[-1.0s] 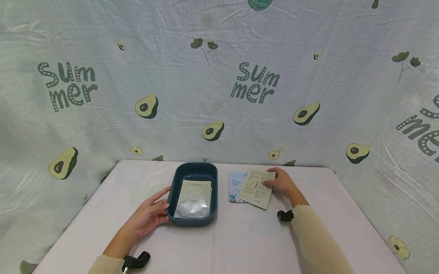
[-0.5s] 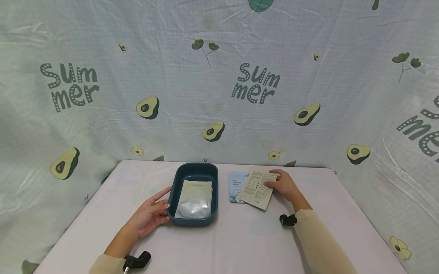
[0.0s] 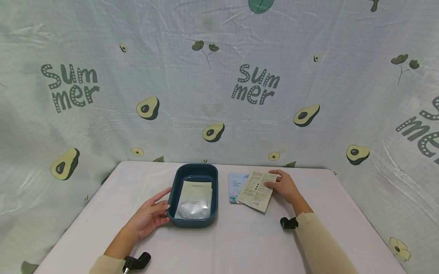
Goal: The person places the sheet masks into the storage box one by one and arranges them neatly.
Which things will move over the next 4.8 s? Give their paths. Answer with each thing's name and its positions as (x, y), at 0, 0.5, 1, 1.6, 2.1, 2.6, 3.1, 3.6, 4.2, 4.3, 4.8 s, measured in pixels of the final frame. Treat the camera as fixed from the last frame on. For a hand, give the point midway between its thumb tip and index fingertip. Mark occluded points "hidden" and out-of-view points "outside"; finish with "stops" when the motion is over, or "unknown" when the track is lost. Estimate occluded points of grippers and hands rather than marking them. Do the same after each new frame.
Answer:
cream sheet mask packet with printed text: (257, 191) (256, 193) (257, 196) (254, 201) (248, 203) (241, 203) (232, 202) (225, 199) (217, 196) (215, 196) (206, 194)
right hand: (264, 177) (263, 178) (264, 181) (261, 184) (254, 186) (247, 185) (239, 184) (231, 181) (224, 177) (222, 177) (213, 175)

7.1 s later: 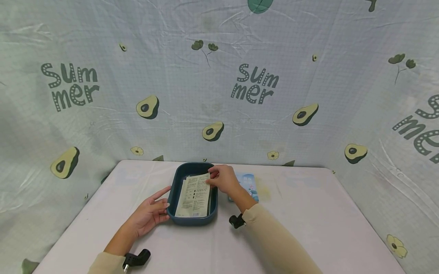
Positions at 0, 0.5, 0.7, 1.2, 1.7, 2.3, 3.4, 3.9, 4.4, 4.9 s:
right hand: (205, 177) (210, 175) (212, 175) (221, 176) (232, 174) (243, 172) (243, 173) (242, 174) stops

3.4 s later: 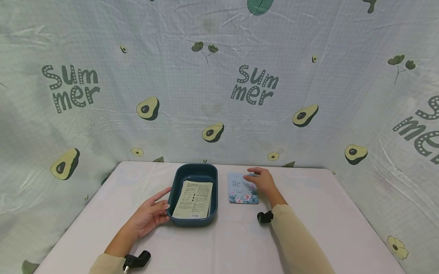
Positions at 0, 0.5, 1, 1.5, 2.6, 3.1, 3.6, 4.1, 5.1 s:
light blue floral sheet mask packet: (243, 188) (243, 188) (245, 188) (243, 187) (243, 190) (245, 192) (247, 193) (243, 194) (240, 197)
right hand: (243, 174) (243, 175) (243, 177) (243, 179) (245, 178) (247, 179) (246, 179) (245, 180) (241, 183)

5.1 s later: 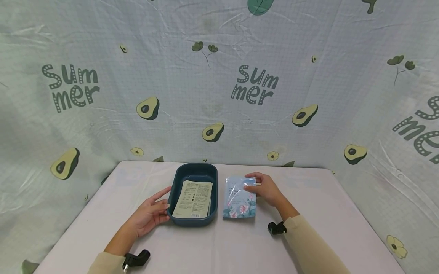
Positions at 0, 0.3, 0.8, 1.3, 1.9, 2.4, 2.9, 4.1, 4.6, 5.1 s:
light blue floral sheet mask packet: (240, 197) (240, 199) (239, 199) (232, 198) (219, 196) (211, 194) (203, 192) (194, 197) stops
right hand: (241, 183) (241, 183) (241, 183) (235, 181) (223, 179) (214, 177) (208, 175) (199, 181) (203, 182) (204, 182)

